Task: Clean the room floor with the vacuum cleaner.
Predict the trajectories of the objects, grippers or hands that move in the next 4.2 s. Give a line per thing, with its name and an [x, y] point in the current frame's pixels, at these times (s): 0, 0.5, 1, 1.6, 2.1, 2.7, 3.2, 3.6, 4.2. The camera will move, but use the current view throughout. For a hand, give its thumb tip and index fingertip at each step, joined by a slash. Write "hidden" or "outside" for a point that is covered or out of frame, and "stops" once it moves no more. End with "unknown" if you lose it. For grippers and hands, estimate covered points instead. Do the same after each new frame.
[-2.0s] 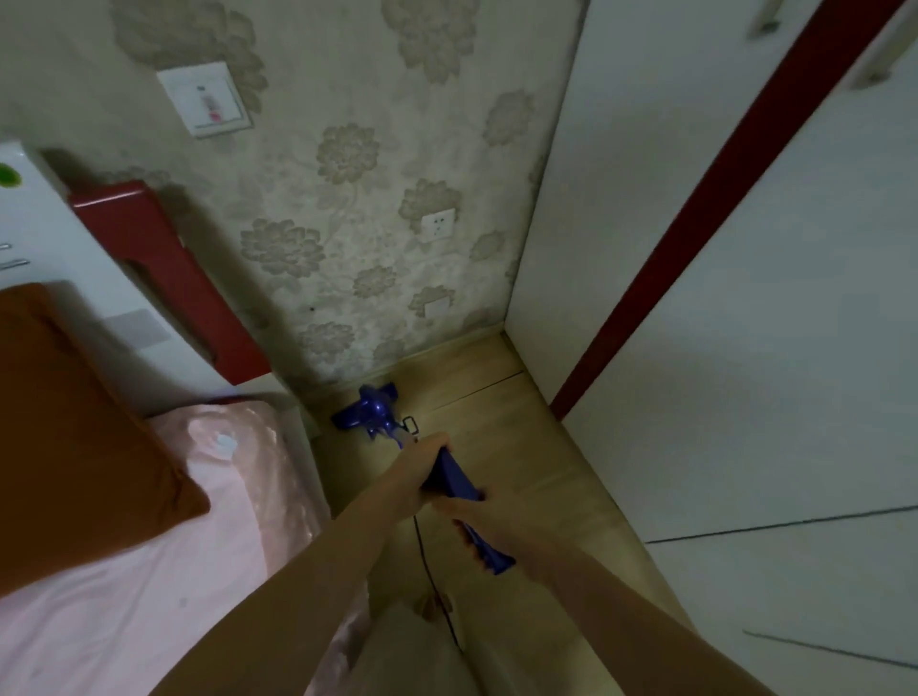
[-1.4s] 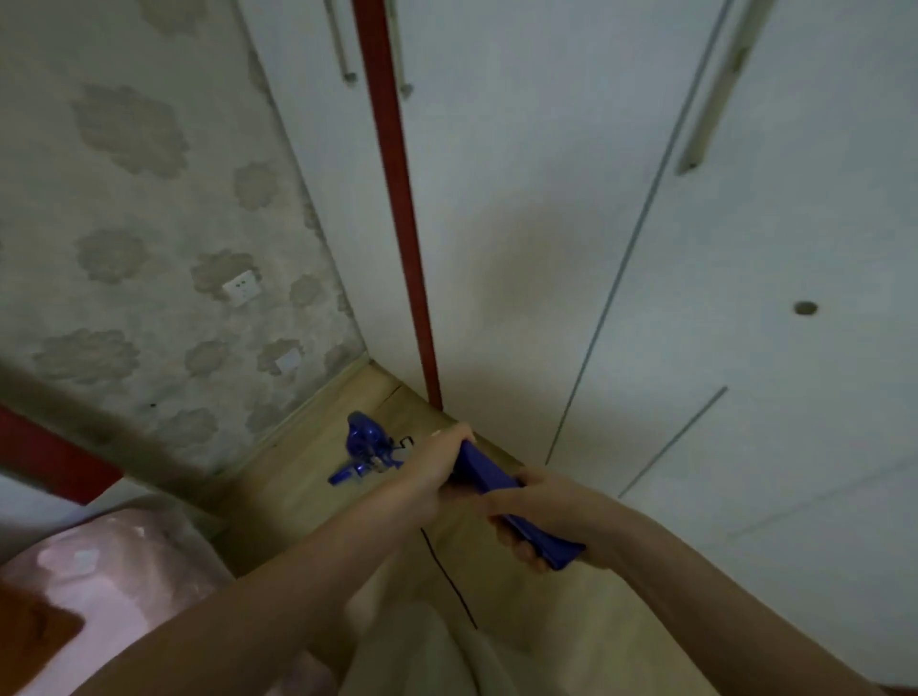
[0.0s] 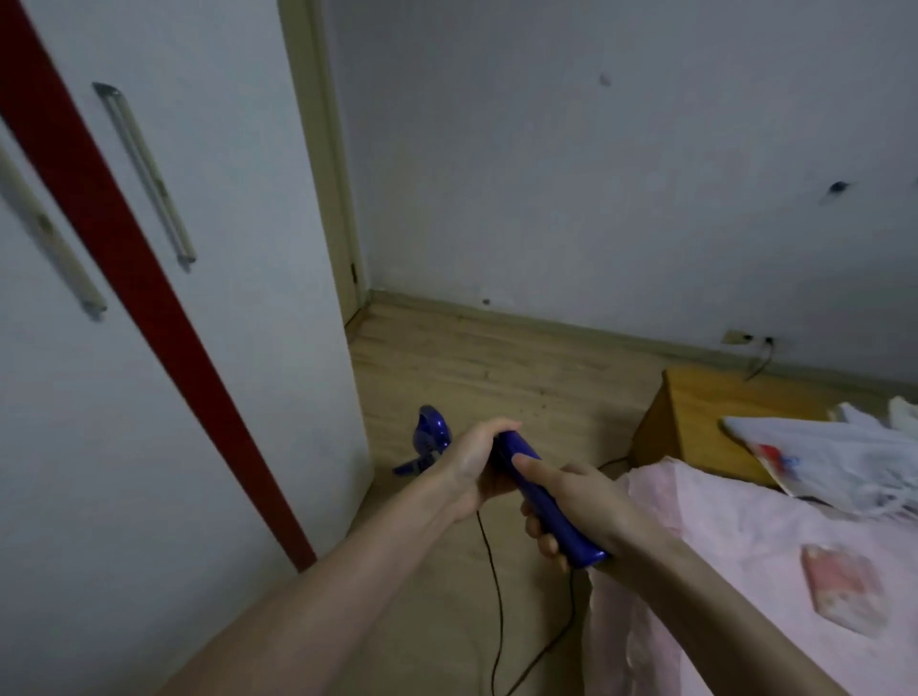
blue corded stick vacuum cleaner: [432, 432] [516, 279] [563, 234] [635, 198] [716, 184] [816, 200] [839, 220] [835, 231] [820, 231]
left hand: [523, 427]/[520, 445] [571, 295]/[565, 307] [601, 254]/[593, 260] [663, 215]/[657, 216] [738, 202]/[728, 198] [832, 212]/[828, 234] [842, 238]/[837, 251] [830, 252]/[828, 250] [816, 251]/[814, 248]
right hand: [513, 456]/[517, 498] [541, 291]/[536, 318] [579, 238]/[567, 255] [648, 199]/[636, 214] [721, 185]/[707, 197] [815, 199]/[799, 208] [833, 216]/[817, 220] [822, 232]/[806, 237] [811, 231]/[793, 236]

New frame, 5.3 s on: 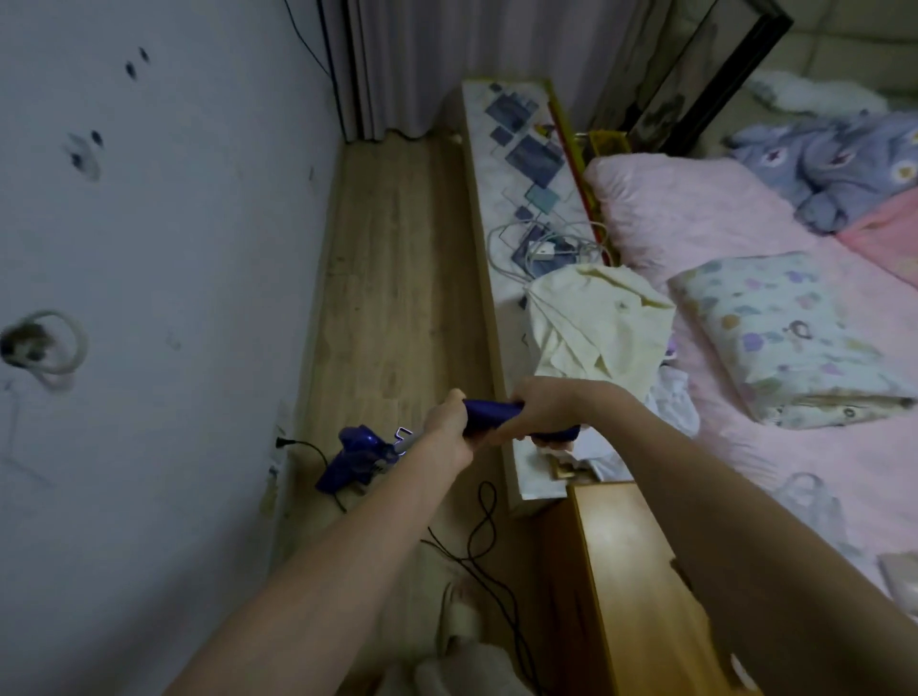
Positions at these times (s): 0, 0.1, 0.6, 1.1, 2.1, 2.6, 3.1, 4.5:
blue corded stick vacuum cleaner: [364, 451] [374, 432] [359, 383] [333, 359] [360, 349] [375, 365] [417, 392] [366, 413]
left hand: [469, 400]/[471, 407] [481, 382]/[482, 388] [458, 316]/[462, 333] [435, 294]/[436, 310] [447, 280]/[448, 294] [473, 307]/[470, 325] [505, 317]/[507, 333] [475, 334]/[465, 343]
right hand: [490, 436]/[510, 429] [502, 409]/[518, 400] [475, 312]/[522, 327] [449, 284]/[494, 295] [456, 268]/[501, 273] [482, 300]/[527, 307] [525, 307]/[575, 312] [492, 324]/[539, 342]

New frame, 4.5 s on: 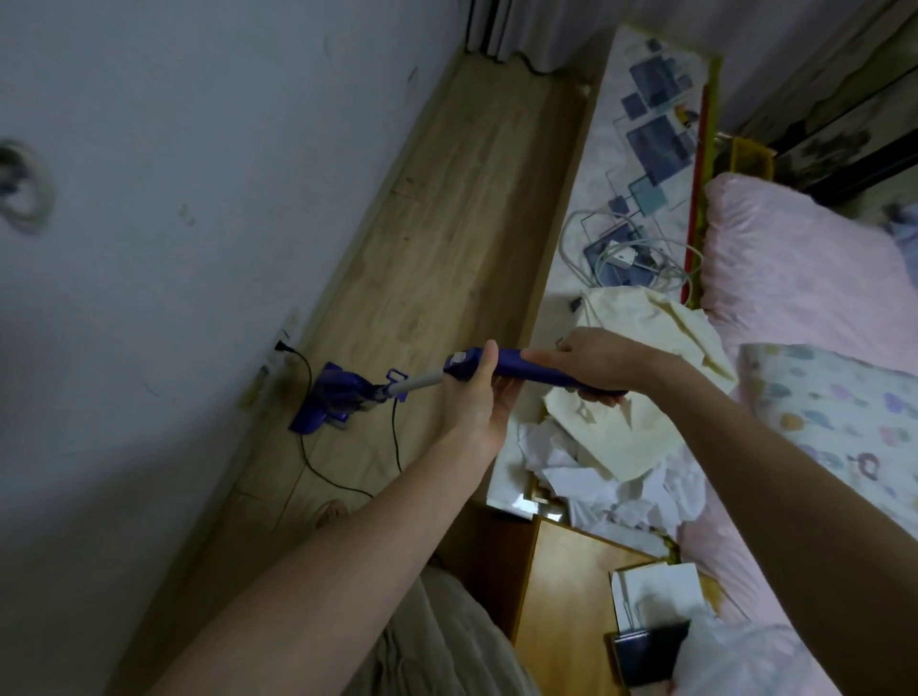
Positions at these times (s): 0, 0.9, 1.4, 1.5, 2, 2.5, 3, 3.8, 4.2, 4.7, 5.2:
blue corded stick vacuum cleaner: [341, 390] [337, 390] [357, 392] [384, 394] [405, 383] [389, 280] [356, 246] [373, 228] [370, 228] [359, 226] [388, 231]
left hand: [497, 350]/[484, 351] [472, 337]/[461, 348] [492, 325]/[489, 335] [518, 321]/[517, 331] [513, 298]/[522, 306] [491, 236]/[496, 246] [482, 197]/[480, 219] [488, 189]/[476, 217] [467, 178]/[456, 203] [465, 189]/[458, 211] [497, 181]/[490, 207]
right hand: [520, 350]/[566, 390] [491, 342]/[540, 374] [510, 324]/[562, 350] [538, 322]/[590, 345] [536, 290]/[596, 310] [512, 230]/[540, 258] [498, 186]/[546, 220] [510, 179]/[551, 211] [486, 164]/[531, 194] [485, 176]/[529, 210] [515, 166]/[559, 192]

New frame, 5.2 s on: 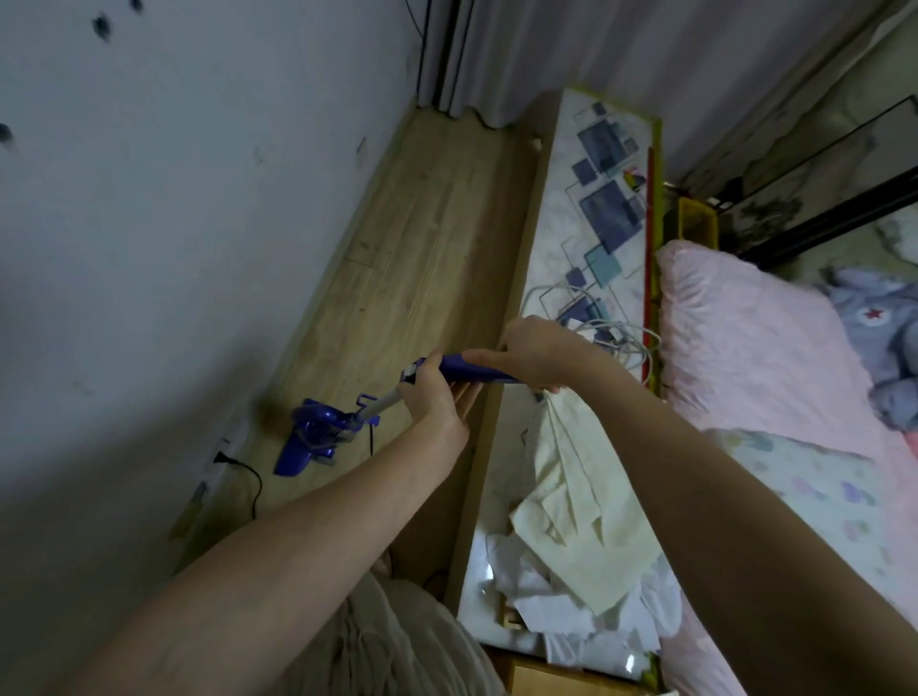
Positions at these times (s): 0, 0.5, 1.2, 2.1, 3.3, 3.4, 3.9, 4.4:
blue corded stick vacuum cleaner: [320, 426] [304, 417] [396, 430] [327, 415] [319, 427] [319, 428] [357, 442] [396, 402]
left hand: [444, 352]/[439, 367] [418, 348]/[409, 361] [515, 358]/[519, 362] [452, 362]/[447, 370] [441, 370]/[443, 378] [451, 374]/[451, 380] [503, 384]/[508, 392] [539, 361]/[539, 368]
right hand: [462, 350]/[512, 373] [433, 347]/[484, 369] [540, 351]/[593, 375] [468, 359]/[517, 381] [457, 375]/[506, 396] [468, 378]/[516, 403] [519, 385]/[580, 413] [557, 358]/[612, 390]

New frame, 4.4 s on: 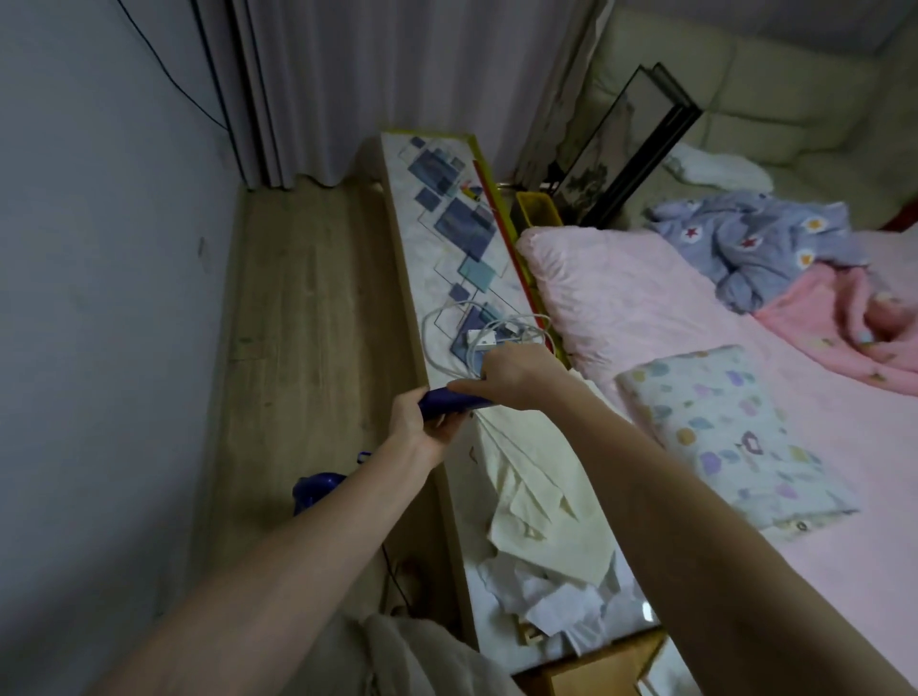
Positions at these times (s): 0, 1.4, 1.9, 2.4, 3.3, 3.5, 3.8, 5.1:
blue corded stick vacuum cleaner: [317, 489] [317, 400] [335, 404] [261, 417] [335, 401] [360, 397] [338, 402] [317, 375]
left hand: [437, 388]/[440, 395] [408, 314]/[414, 316] [430, 329]/[436, 331] [361, 354]/[366, 359] [421, 317]/[432, 316] [450, 322]/[462, 320] [429, 330]/[436, 332] [400, 307]/[403, 312]
right hand: [449, 380]/[506, 388] [420, 305]/[466, 306] [446, 319]/[493, 319] [373, 347]/[423, 355] [428, 309]/[474, 321] [459, 312]/[506, 321] [437, 322]/[480, 333] [411, 307]/[455, 311]

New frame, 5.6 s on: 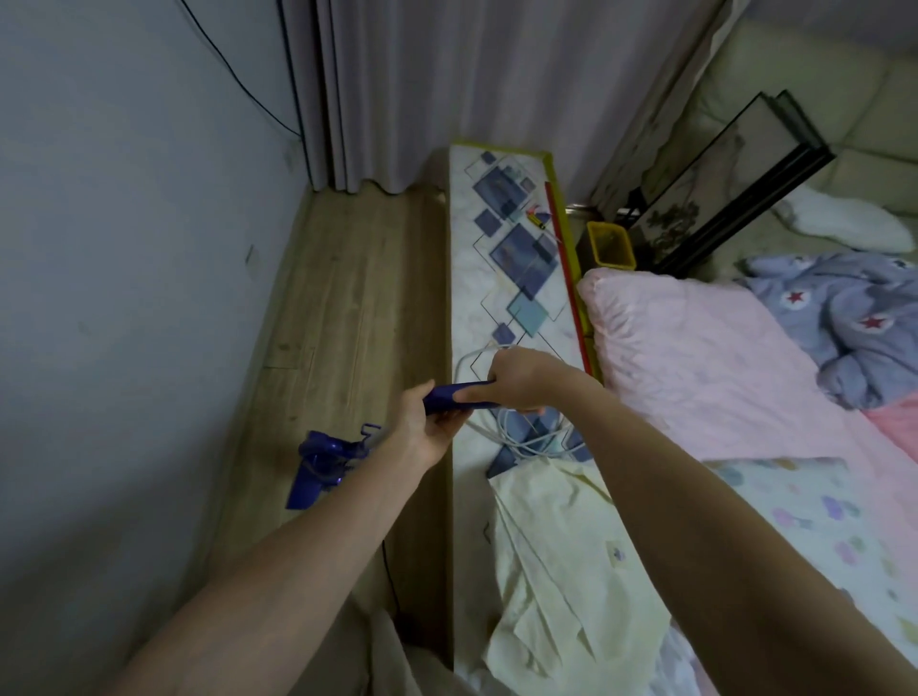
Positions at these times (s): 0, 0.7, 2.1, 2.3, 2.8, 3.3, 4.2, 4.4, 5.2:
blue corded stick vacuum cleaner: [326, 455] [232, 381] [319, 373] [316, 371] [251, 371] [240, 370] [283, 370] [269, 372] [239, 377]
left hand: [443, 384]/[447, 392] [358, 315]/[366, 329] [424, 300]/[431, 304] [416, 303]/[421, 307] [349, 307]/[355, 313] [331, 296]/[336, 302] [376, 294]/[378, 298] [361, 295]/[364, 300] [337, 307]/[341, 312]
right hand: [451, 391]/[504, 403] [366, 320]/[416, 328] [433, 299]/[482, 292] [424, 303]/[475, 294] [360, 306]/[408, 306] [340, 299]/[388, 300] [380, 292]/[433, 285] [367, 292]/[420, 285] [345, 306]/[395, 309]

